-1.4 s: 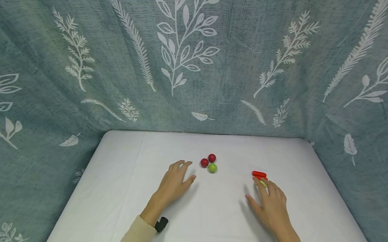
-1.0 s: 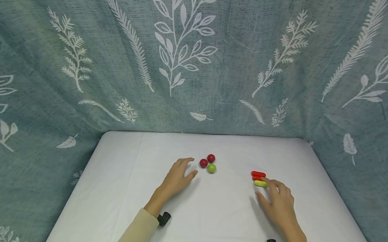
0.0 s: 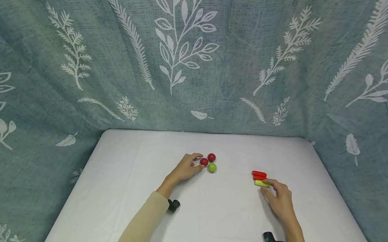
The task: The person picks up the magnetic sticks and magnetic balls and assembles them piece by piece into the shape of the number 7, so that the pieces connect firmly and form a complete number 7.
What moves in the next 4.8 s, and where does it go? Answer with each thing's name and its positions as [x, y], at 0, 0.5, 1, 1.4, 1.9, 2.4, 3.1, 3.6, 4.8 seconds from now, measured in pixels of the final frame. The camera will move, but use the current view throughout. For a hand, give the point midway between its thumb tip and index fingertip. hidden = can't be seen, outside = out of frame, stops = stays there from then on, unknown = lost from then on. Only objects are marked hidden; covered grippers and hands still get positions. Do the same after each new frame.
red magnetic ball: [204, 163] [204, 162] [205, 162] [205, 163] [201, 162] [194, 172] [184, 183] stops
yellow magnetic stick: [262, 184] [262, 184] [262, 186] [262, 187] [259, 186] [244, 186] [216, 188] [204, 187] [195, 186]
left hand: [208, 159] [208, 159] [209, 160] [209, 160] [205, 160] [199, 170] [189, 180] stops
right hand: [264, 182] [264, 182] [264, 183] [264, 184] [260, 184] [246, 183] [218, 186] [206, 186] [198, 185]

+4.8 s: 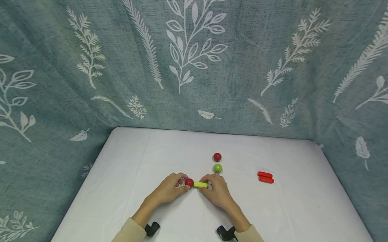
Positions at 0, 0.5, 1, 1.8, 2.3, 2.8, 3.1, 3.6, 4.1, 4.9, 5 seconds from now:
green magnetic ball: [218, 168] [218, 168] [218, 168] [218, 168] [218, 168] [218, 168] [218, 168] [217, 168] [217, 174] [214, 184] [213, 185]
right hand: [204, 183] [204, 183] [204, 183] [206, 183] [219, 173] [223, 165] [222, 166] [222, 166] [221, 172] [217, 182] [217, 182]

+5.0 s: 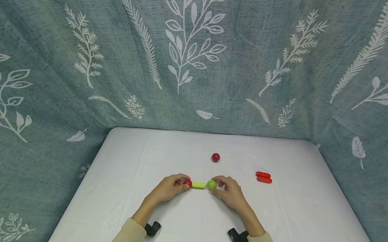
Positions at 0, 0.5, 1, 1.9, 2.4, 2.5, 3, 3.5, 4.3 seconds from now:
red magnetic stick: [264, 179] [264, 179] [264, 179] [264, 179] [264, 179] [264, 179] [264, 178] [264, 180] [246, 183]
right hand: [216, 182] [214, 183] [215, 184] [237, 178] [264, 173] [266, 173] [267, 175] [267, 177] [248, 181]

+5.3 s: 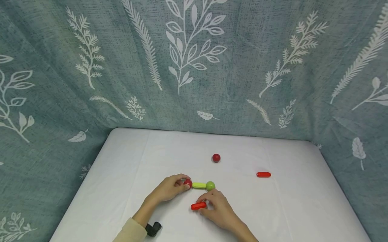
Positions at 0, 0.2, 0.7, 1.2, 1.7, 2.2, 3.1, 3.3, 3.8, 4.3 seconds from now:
red magnetic stick: [198, 206] [192, 214] [189, 218] stops
right hand: [202, 204] [196, 212] [194, 216] [194, 216] [198, 212] [219, 197] [257, 179] [261, 175] [267, 172] [268, 173]

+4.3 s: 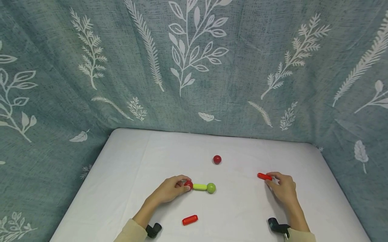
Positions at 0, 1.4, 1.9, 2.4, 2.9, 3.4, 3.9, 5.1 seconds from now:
red magnetic stick: [265, 177] [242, 181] [232, 186] [221, 195] [211, 203] [209, 200] stops
right hand: [269, 175] [246, 181] [236, 186] [224, 197] [215, 204] [212, 202] stops

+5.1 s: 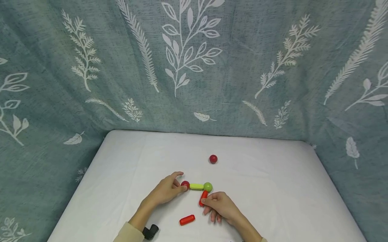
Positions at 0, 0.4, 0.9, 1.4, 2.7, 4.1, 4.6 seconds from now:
red magnetic stick: [187, 220] [187, 220] [187, 219] [188, 218] [197, 212] stops
left hand: [191, 178] [191, 198] [195, 216] [195, 218] [201, 209] [200, 203] [208, 164]

